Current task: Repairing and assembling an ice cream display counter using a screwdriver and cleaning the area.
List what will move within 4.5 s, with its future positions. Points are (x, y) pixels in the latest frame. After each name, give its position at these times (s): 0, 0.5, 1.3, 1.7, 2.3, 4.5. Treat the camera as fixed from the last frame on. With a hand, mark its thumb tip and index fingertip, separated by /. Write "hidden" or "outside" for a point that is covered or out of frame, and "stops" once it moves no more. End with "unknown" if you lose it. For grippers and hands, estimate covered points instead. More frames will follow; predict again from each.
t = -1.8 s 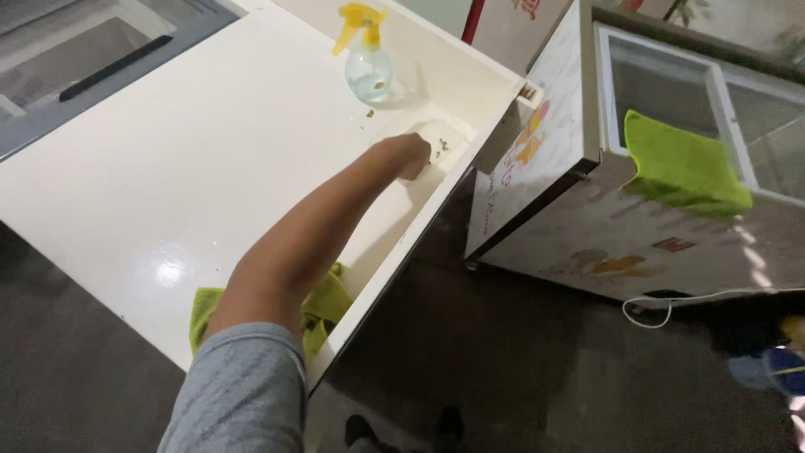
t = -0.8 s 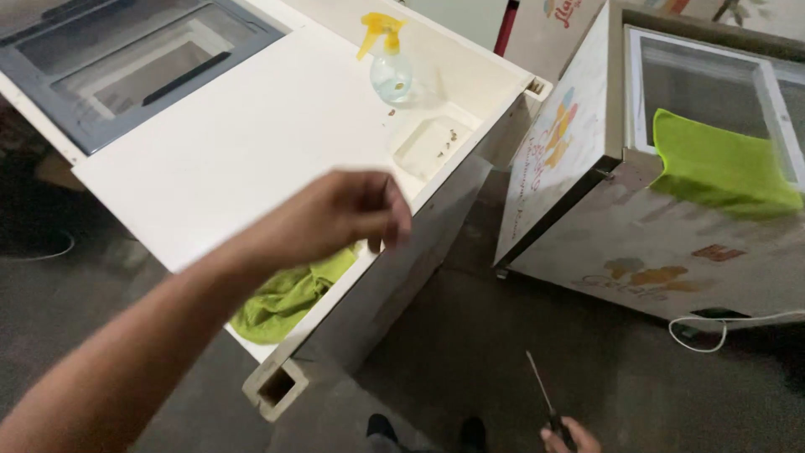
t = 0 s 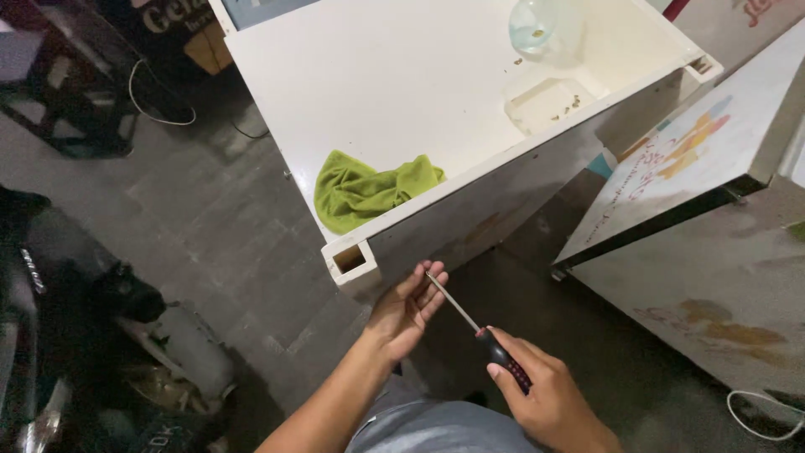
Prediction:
screwdriver with black and red handle: (482, 332) (482, 341) (467, 335) (446, 332) (455, 335) (483, 352)
small metal screw: (426, 272) (427, 274) (420, 270) (407, 260) (405, 265) (439, 275)
left hand: (415, 274)/(427, 267) (419, 277)/(431, 270) (410, 274)/(424, 266) (402, 269)/(408, 255) (423, 302)/(443, 292) (446, 304)/(458, 304)
right hand: (494, 371)/(486, 335) (495, 382)/(489, 344) (482, 373)/(474, 340) (455, 375)/(455, 331) (484, 350)/(456, 344) (534, 388)/(485, 399)

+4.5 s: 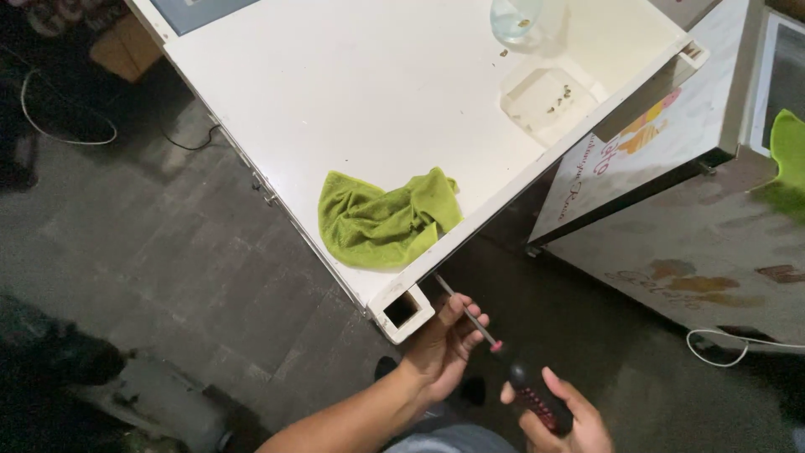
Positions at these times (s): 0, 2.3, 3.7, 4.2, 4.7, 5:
screwdriver with black and red handle: (498, 349) (495, 346) (605, 317) (611, 257) (610, 240) (607, 228)
right hand: (553, 374)/(507, 396) (547, 376)/(507, 399) (636, 351)/(601, 321) (612, 276)/(605, 272) (610, 258)/(607, 257) (611, 248)/(602, 238)

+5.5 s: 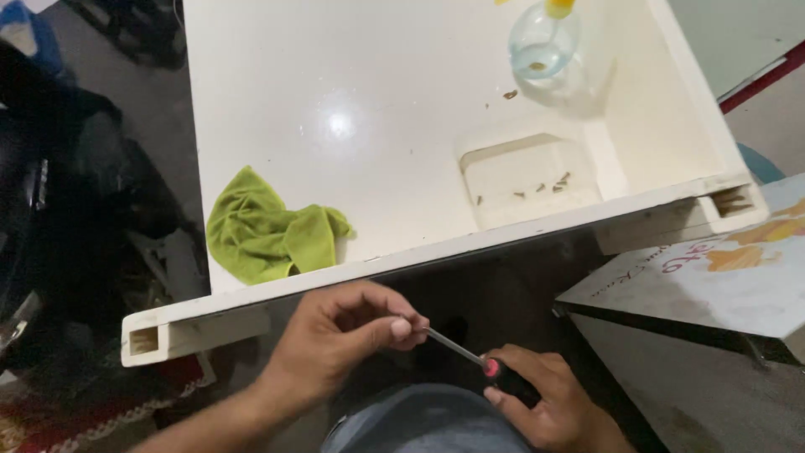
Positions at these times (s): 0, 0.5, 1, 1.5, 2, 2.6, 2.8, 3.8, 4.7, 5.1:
screwdriver with black and red handle: (488, 366) (398, 423) outside outside outside (332, 365) (328, 365) (331, 368) (334, 368) (338, 365)
small metal screw: (413, 323) (331, 393) outside outside (330, 405) (331, 310) (324, 311) (319, 324) (327, 313) (330, 309)
left hand: (400, 326)/(409, 318) (316, 393)/(327, 385) outside outside (321, 401)/(334, 399) (324, 316)/(332, 307) (322, 307)/(328, 303) (310, 321)/(321, 318) (325, 328)/(335, 326) (330, 323)/(333, 322)
right hand: (491, 399)/(486, 365) outside/(405, 425) outside outside outside (324, 392)/(336, 368) (324, 389)/(335, 364) (326, 394)/(336, 372) (352, 375)/(333, 383) (358, 401)/(337, 395)

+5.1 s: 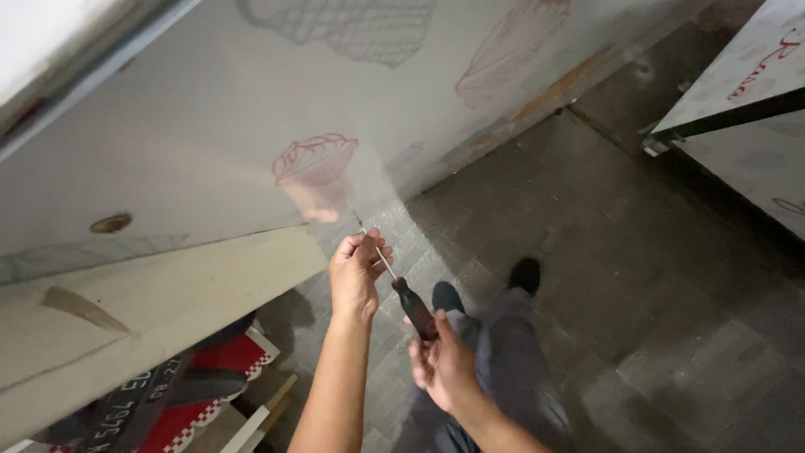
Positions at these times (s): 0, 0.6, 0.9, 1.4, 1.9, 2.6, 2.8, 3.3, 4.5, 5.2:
screwdriver with black and red handle: (399, 284) (394, 290) (397, 285) (399, 287) (394, 288) (390, 284) (391, 287) (385, 284) (391, 286) (389, 298)
left hand: (369, 238)/(372, 237) (371, 250)/(389, 244) (371, 252)/(384, 251) (372, 251)/(382, 247) (362, 247)/(374, 243) (356, 241)/(366, 236) (354, 240)/(366, 236) (350, 238)/(358, 235) (364, 252)/(377, 252) (348, 245)/(361, 237)
right hand: (441, 316)/(412, 319) (436, 315)/(402, 327) (421, 324)/(416, 321) (434, 318)/(411, 321) (435, 311)/(410, 324) (427, 320)/(418, 338) (432, 311)/(408, 333) (407, 329)/(407, 309) (426, 299)/(394, 317) (403, 329)/(398, 316)

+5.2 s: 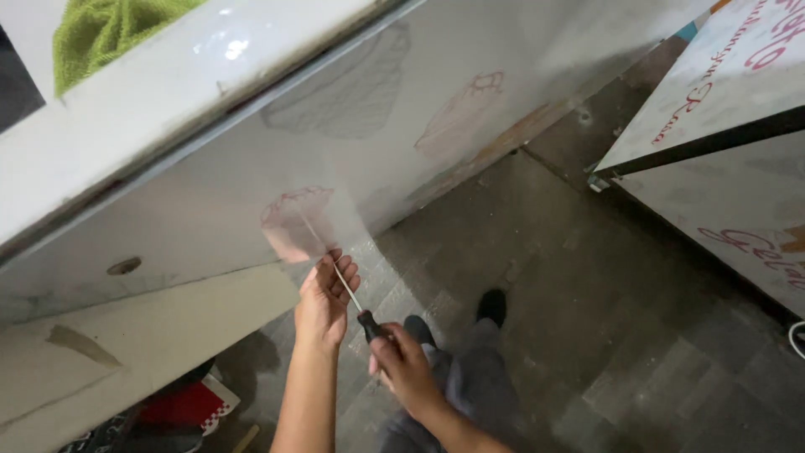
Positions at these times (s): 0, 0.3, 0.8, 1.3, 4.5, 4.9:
screwdriver with black and red handle: (364, 315) (365, 316) (361, 315) (362, 322) hidden (694, 279)
left hand: (323, 260)/(336, 254) (325, 261)/(337, 255) (321, 264)/(333, 256) (322, 267)/(335, 263) outside/(522, 6) (516, 29)/(513, 19)

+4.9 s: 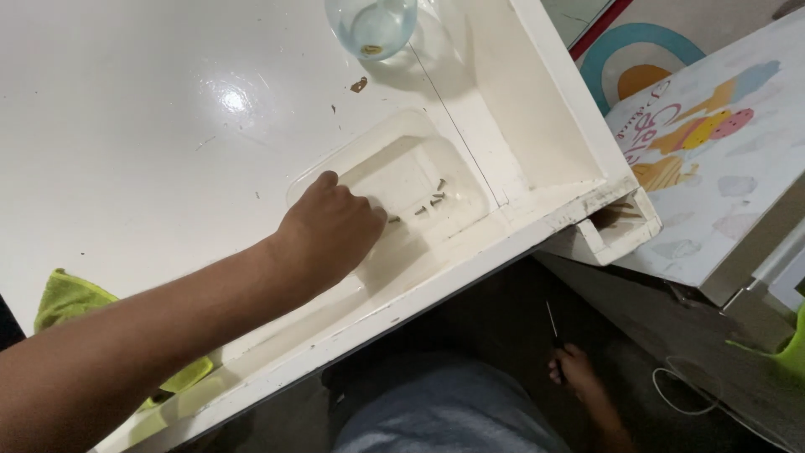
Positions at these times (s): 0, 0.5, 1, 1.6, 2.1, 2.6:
screwdriver with black and red handle: (557, 340) (551, 372) (519, 357) (489, 376) (508, 410) (447, 253)
left hand: (347, 236)/(343, 231) (356, 210)/(363, 204) (230, 339)/(246, 327) (333, 404)/(334, 406) (360, 383)/(360, 385) (424, 211)/(428, 212)
right hand: (559, 353)/(554, 354) (551, 380)/(546, 384) (520, 371)/(516, 368) (485, 394)/(486, 378) (507, 436)/(505, 426) (448, 267)/(452, 257)

